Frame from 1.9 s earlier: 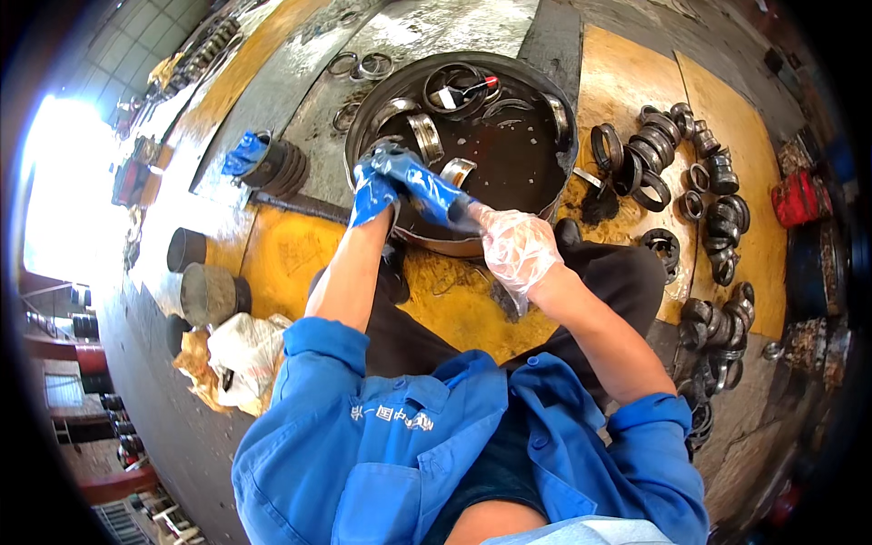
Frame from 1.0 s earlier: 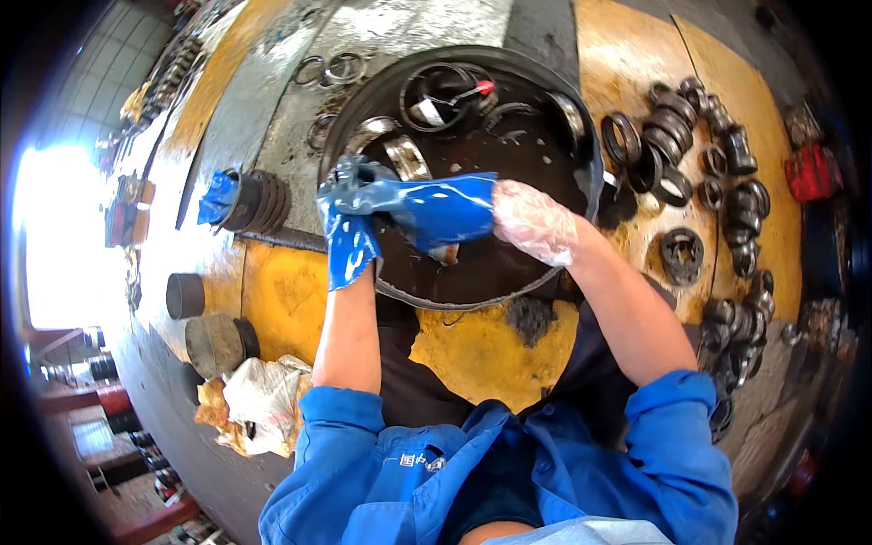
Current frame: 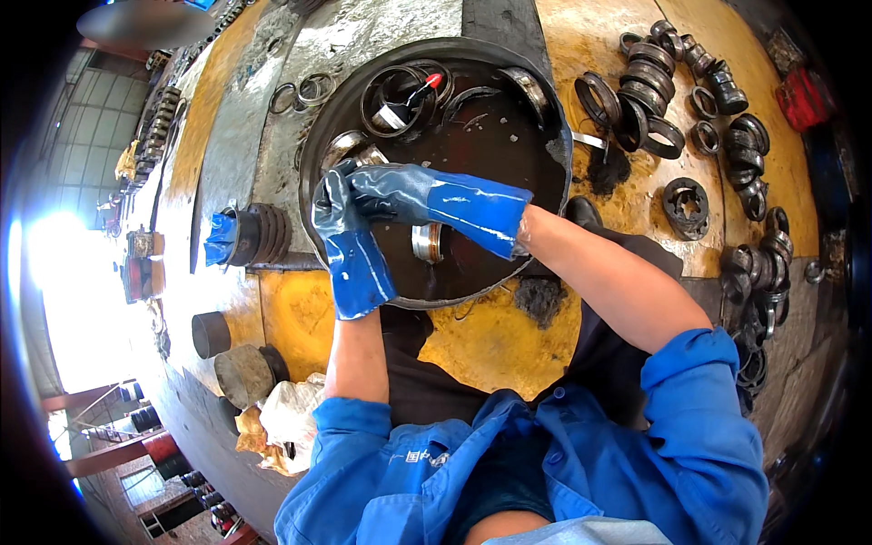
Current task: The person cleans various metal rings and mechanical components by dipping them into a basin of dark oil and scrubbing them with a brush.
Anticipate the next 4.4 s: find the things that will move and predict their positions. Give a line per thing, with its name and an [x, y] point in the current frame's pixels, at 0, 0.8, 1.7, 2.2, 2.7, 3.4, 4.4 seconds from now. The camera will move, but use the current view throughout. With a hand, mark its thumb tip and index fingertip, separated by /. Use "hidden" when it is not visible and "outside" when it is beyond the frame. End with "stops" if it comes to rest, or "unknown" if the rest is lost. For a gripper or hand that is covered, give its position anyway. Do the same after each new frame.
paintbrush with red-tipped black handle: [407, 104] [407, 104] [407, 104] [425, 98] [454, 145] [498, 178] [479, 140]
wide steel bearing ring with rust stripe: [428, 243] [428, 243] [428, 243] [428, 211] [433, 204] [418, 202] [375, 185]
left hand: [333, 171]/[350, 162] [375, 188]/[393, 172] [453, 191]/[449, 164] [468, 228]/[435, 214] [460, 223]/[432, 198] [391, 238]/[407, 215] [356, 213]/[347, 187]
right hand: [417, 191]/[392, 190] [393, 202]/[370, 199] [432, 159]/[441, 163] [450, 102]/[453, 80] [488, 149]/[500, 138] [526, 187]/[532, 176] [509, 151]/[507, 131]

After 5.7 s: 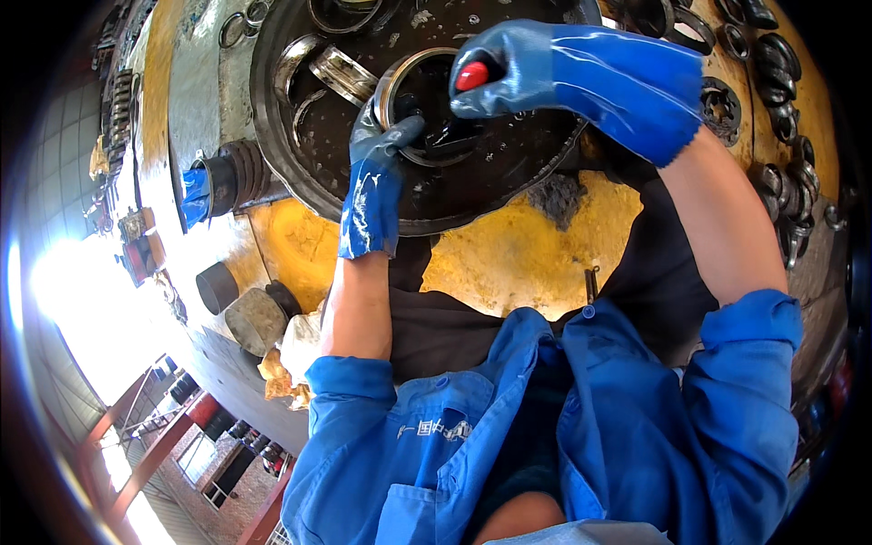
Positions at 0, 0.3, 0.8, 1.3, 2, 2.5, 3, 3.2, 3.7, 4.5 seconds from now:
paintbrush with red-tipped black handle: [466, 93] [466, 97] [466, 106] [463, 111] [470, 117] [471, 112] [468, 105] [469, 107] [468, 144] [476, 82]
wide steel bearing ring with rust stripe: [431, 106] [444, 121] [433, 136] [426, 142] [425, 140] [426, 133] [433, 130] [433, 125] [441, 144] [434, 134]
left hand: [421, 117]/[408, 84] [440, 123]/[434, 94] [420, 157]/[428, 135] [408, 150]/[422, 131] [409, 131]/[417, 125] [406, 122]/[419, 134] [414, 115]/[419, 106] [429, 107]/[427, 105] [420, 101]/[426, 113] [392, 110]/[405, 107]
right hand: [461, 109]/[466, 94] [437, 88]/[458, 83] [452, 121]/[466, 110] [454, 97]/[456, 106] [458, 119]/[473, 121] [457, 108]/[475, 117] [465, 102]/[472, 109] [456, 101]/[457, 111] [466, 159]/[472, 146] [465, 69]/[482, 80]

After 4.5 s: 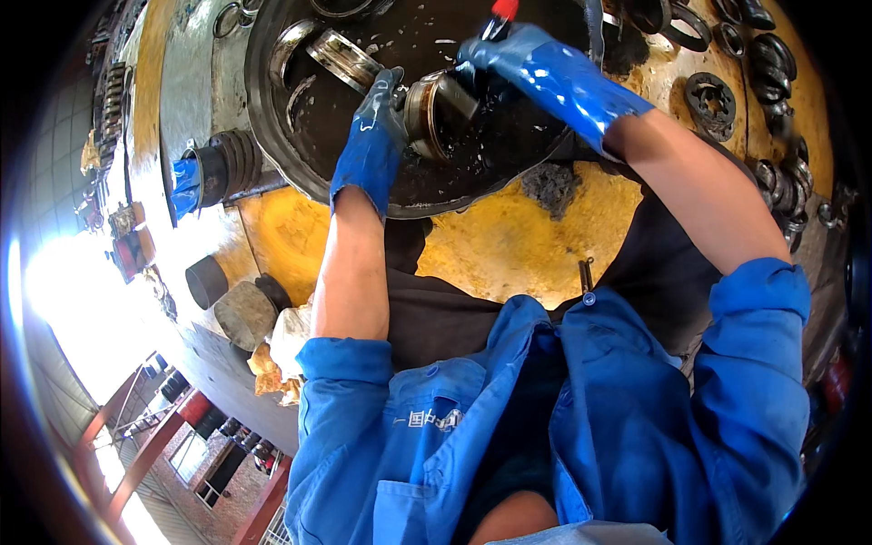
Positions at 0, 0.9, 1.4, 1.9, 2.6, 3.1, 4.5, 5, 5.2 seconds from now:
paintbrush with red-tipped black handle: [474, 65] [451, 59] [474, 64] [473, 81] [461, 146] [437, 64] [411, 50] outside outside
wide steel bearing ring with rust stripe: [431, 117] [427, 118] [433, 121] [435, 126] [439, 90] [375, 67] [345, 73] [354, 84] [365, 81]
left hand: [389, 92]/[401, 91] [387, 93]/[397, 76] [404, 85]/[408, 91] [418, 91]/[426, 96] [451, 107]/[419, 89] [379, 81]/[330, 52] [330, 70]/[315, 58] [298, 98]/[311, 83] [306, 95]/[319, 86]
right hand: [464, 53]/[480, 66] [446, 64]/[431, 51] [464, 55]/[473, 60] [465, 60]/[456, 71] [476, 165]/[462, 153] [453, 75]/[410, 69] [403, 54]/[410, 47] outside outside

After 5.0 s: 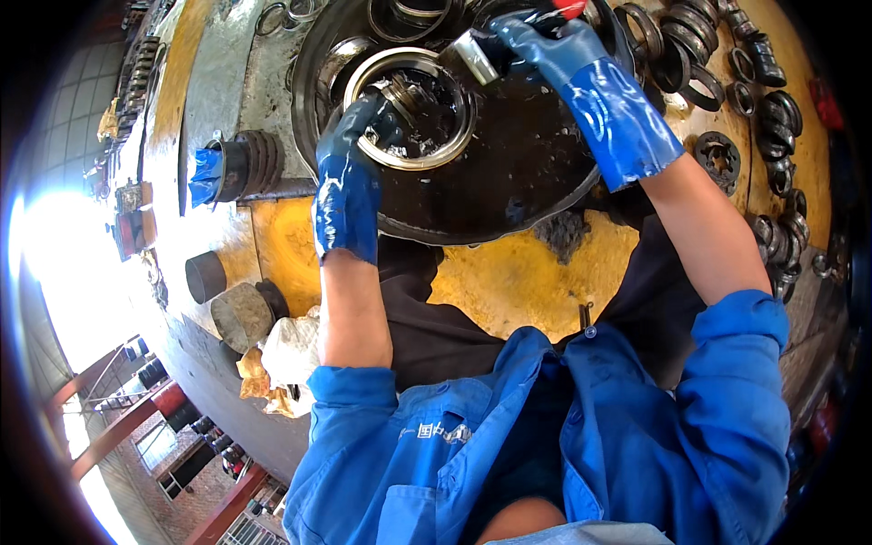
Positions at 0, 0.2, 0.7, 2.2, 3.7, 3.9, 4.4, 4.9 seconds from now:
paintbrush with red-tipped black handle: [507, 41] [533, 11] [520, 38] [520, 75] [469, 139] [468, 138] [466, 150] [531, 45]
wide steel bearing ring with rust stripe: [409, 109] [418, 109] [476, 104] [494, 117] [439, 102] [425, 103] [432, 110] [450, 133]
left hand: [356, 111]/[368, 99] [362, 109]/[372, 103] [404, 101]/[428, 82] [407, 121]/[399, 104] [436, 106]/[400, 82] [411, 97]/[396, 85] [415, 108]/[399, 97] [439, 108]/[423, 103]
right hand: [498, 29]/[516, 34] [518, 8]/[532, 13] [504, 53]/[512, 52] [504, 74]/[506, 65] [489, 162]/[468, 155] [471, 149]/[467, 137] [478, 169]/[460, 158] [517, 55]/[516, 39]

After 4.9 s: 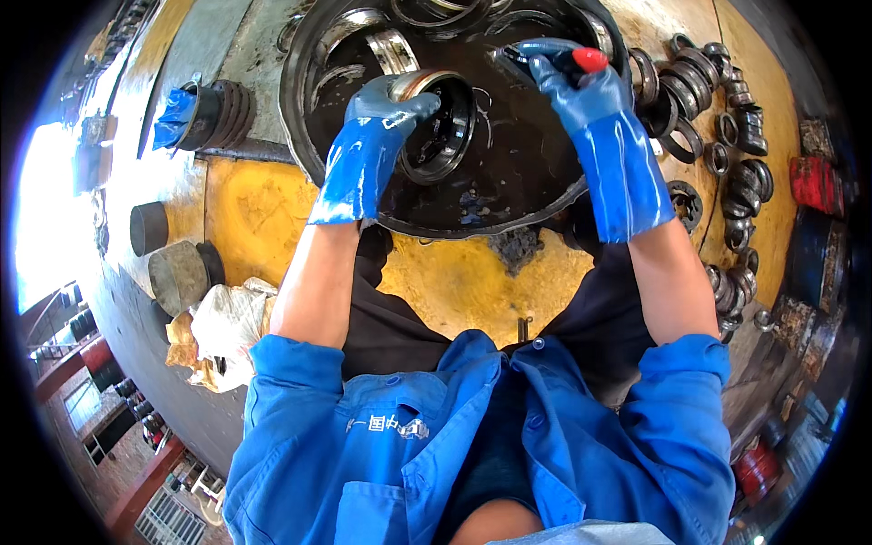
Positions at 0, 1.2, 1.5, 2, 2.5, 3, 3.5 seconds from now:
paintbrush with red-tipped black handle: [542, 61] [521, 49] [538, 55] [537, 46] [556, 55] [566, 32] [569, 33]
wide steel bearing ring with rust stripe: [433, 125] [473, 127] [501, 142] [519, 146] [534, 115] outside outside
left hand: [436, 98]/[418, 90] [497, 159]/[525, 99] [513, 178]/[542, 116] [527, 182]/[548, 117] [508, 141]/[484, 72] outside [418, 118]/[378, 99]
right hand: [527, 66]/[530, 52] [536, 41]/[522, 54] [558, 44]/[524, 60] [570, 42]/[534, 47] [576, 54]/[557, 44] [584, 27]/[573, 21] [591, 22]/[577, 18]

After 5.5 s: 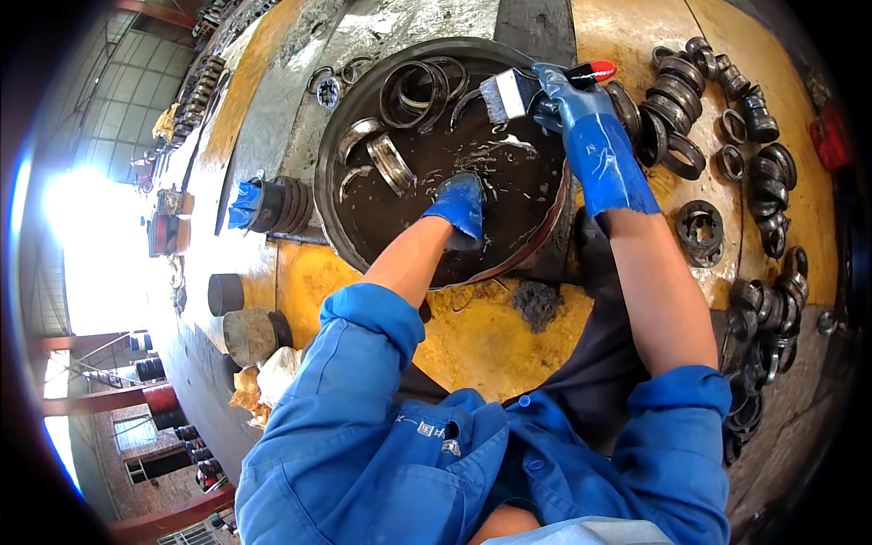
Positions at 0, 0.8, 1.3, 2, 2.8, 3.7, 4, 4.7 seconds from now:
paintbrush with red-tipped black handle: hidden hidden hidden [477, 181] [464, 218] [458, 193] [471, 209] [482, 184]
dark oily metal ring: hidden hidden hidden [442, 193] [449, 200] [456, 189] stops
left hand: [475, 222]/[473, 204] [478, 170]/[483, 182] [475, 174]/[482, 185] [437, 210]/[416, 211] [448, 209]/[430, 203] [455, 201]/[449, 181] [460, 202]/[454, 186] [460, 209]/[446, 179]

